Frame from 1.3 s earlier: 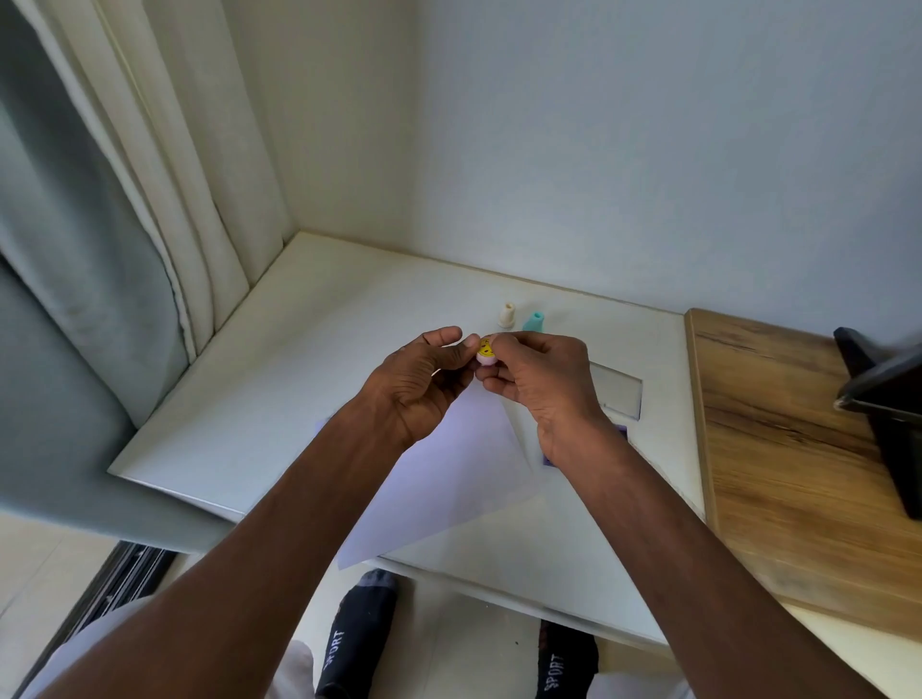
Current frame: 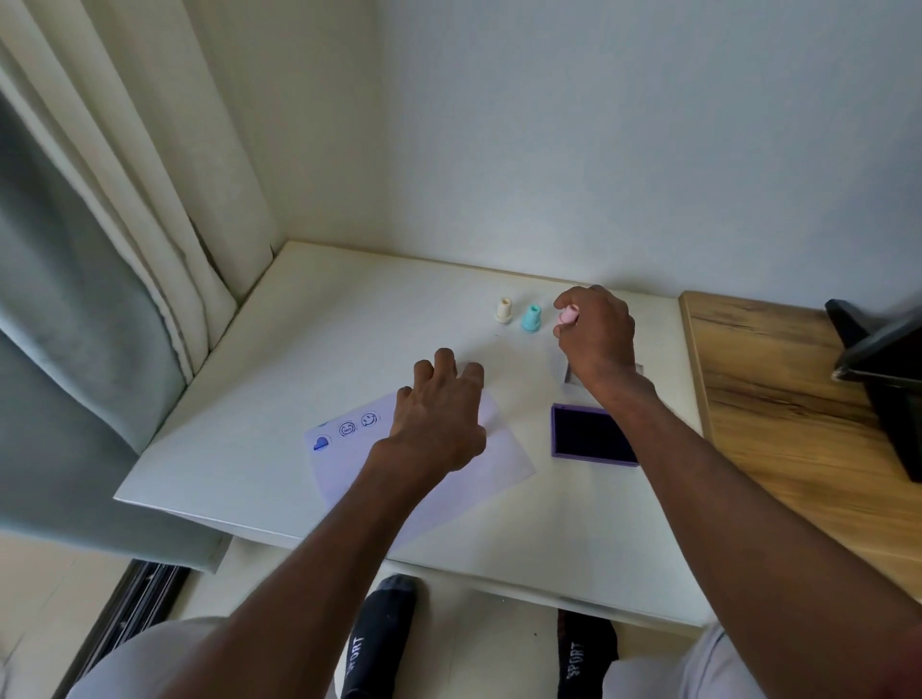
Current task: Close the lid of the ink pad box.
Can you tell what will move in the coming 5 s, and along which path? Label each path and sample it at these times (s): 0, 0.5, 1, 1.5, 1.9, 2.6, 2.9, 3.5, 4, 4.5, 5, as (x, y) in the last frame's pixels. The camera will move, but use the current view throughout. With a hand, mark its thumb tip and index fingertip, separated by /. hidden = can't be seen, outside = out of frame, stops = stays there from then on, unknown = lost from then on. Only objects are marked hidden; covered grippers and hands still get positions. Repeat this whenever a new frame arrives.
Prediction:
translucent ink pad lid: (602, 379) (602, 379) (602, 379) (600, 376) (616, 339) (572, 373) (596, 378) (593, 419) (575, 425) stops
purple ink pad: (594, 434) (594, 434) (594, 434) (594, 428) (596, 435) (596, 435) (596, 435) (596, 435) (574, 436) stops
left hand: (476, 428)/(472, 385) (494, 406)/(484, 370) (559, 445)/(537, 379) (561, 447)/(551, 387) (590, 386)/(559, 369) (569, 342)/(571, 354) (579, 347)/(576, 336) (573, 412)/(560, 378) (549, 446)/(556, 391) (555, 447)/(556, 391) (557, 449)/(559, 388)
right hand: (576, 322)/(562, 308) (572, 307)/(582, 283) (585, 367)/(600, 344) (584, 397)/(594, 348) (603, 369)/(622, 323) (562, 387)/(565, 348) (598, 371)/(585, 377) (589, 450)/(601, 390) (584, 457)/(598, 403) (584, 460)/(597, 405) (577, 450)/(589, 407)

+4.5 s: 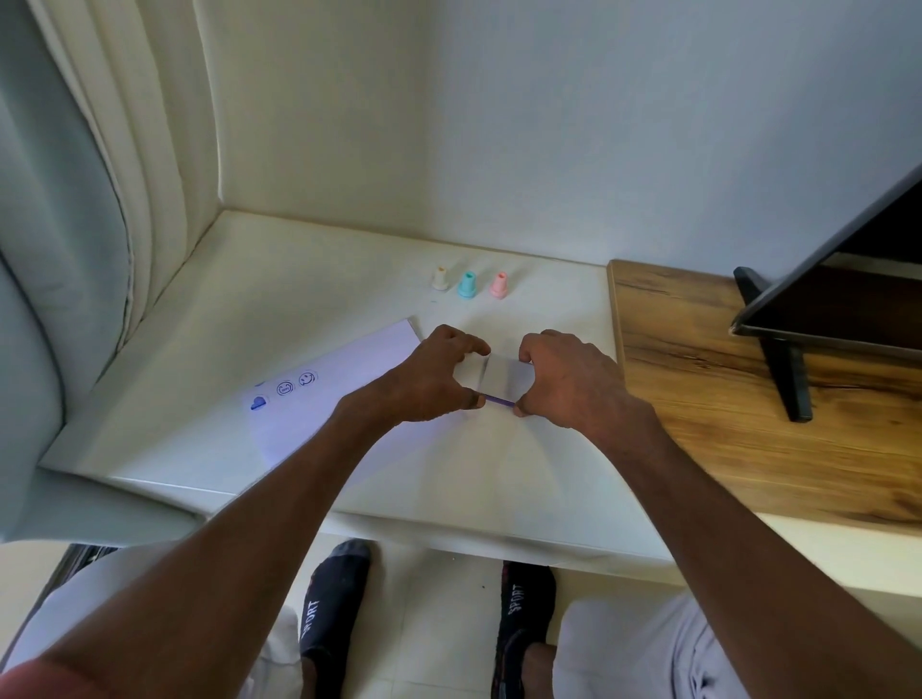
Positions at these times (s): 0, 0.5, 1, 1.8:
right hand: (511, 412)/(524, 362) (506, 404)/(518, 365) (501, 408)/(515, 364) (510, 390)/(505, 343)

